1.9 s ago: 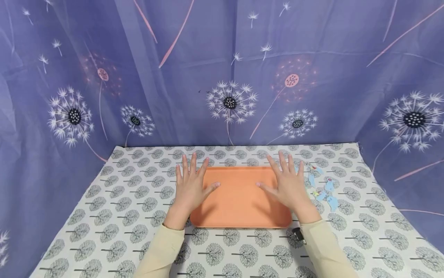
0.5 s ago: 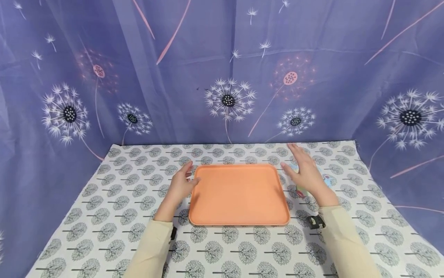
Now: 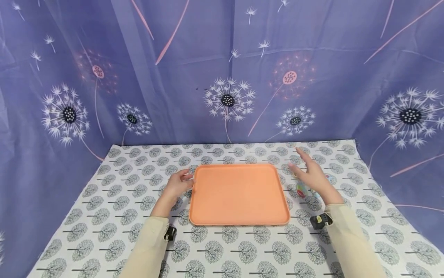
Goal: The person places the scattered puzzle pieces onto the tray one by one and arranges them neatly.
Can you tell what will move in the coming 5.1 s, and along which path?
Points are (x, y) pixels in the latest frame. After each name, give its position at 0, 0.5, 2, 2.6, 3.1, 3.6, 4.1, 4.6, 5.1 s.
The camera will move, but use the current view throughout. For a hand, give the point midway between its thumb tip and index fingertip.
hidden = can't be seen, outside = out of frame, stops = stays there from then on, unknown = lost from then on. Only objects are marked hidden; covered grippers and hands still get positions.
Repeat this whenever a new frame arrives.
blue and yellow puzzle piece: hidden (294, 174) (292, 168) (287, 165) (267, 155) (245, 155) (228, 162) (213, 169) (205, 175)
left hand: (193, 175) (193, 180) (196, 186) stops
right hand: (296, 155) (300, 161) (297, 168) (292, 161) (273, 153) (252, 154) (234, 159) (218, 165) (209, 172)

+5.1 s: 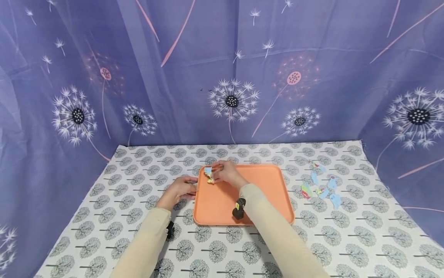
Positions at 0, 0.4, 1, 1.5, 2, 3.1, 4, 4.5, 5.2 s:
right hand: (213, 172) (211, 173) (212, 175) (213, 169) (225, 163) (277, 155) (307, 176) (309, 185) (307, 189)

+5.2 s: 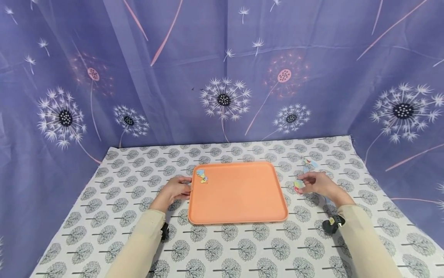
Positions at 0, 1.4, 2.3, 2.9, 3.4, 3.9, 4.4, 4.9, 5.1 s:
green and red puzzle piece: (299, 186) (291, 178) (266, 161) (247, 161) (233, 163) (221, 166) (213, 171) stops
right hand: (299, 185) (296, 173) (270, 159) (252, 157) (238, 159) (226, 162) (218, 168) (216, 171) (216, 171)

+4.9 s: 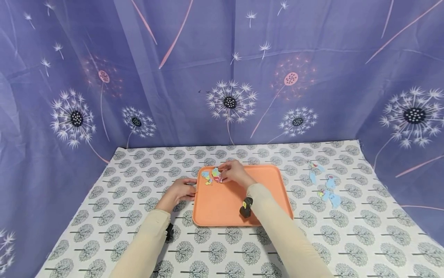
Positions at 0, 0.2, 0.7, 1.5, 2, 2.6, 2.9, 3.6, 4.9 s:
right hand: (221, 173) (221, 173) (222, 175) (227, 167) (244, 156) (274, 154) (290, 157) (315, 166) (314, 175)

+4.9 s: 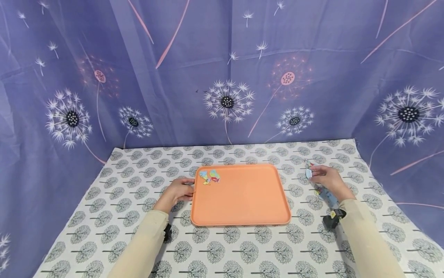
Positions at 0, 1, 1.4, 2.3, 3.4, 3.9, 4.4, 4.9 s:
light blue puzzle piece: (309, 175) (296, 165) (285, 162) (256, 161) (227, 166) (224, 172) stops
right hand: (311, 174) (301, 163) (289, 158) (260, 157) (231, 163) (227, 170) (226, 172) (226, 173)

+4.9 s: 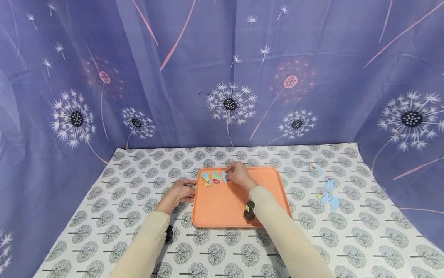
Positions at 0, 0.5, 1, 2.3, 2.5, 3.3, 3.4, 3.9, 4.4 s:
right hand: (228, 175) (230, 172) (244, 162) (301, 155) (308, 158) (317, 166) stops

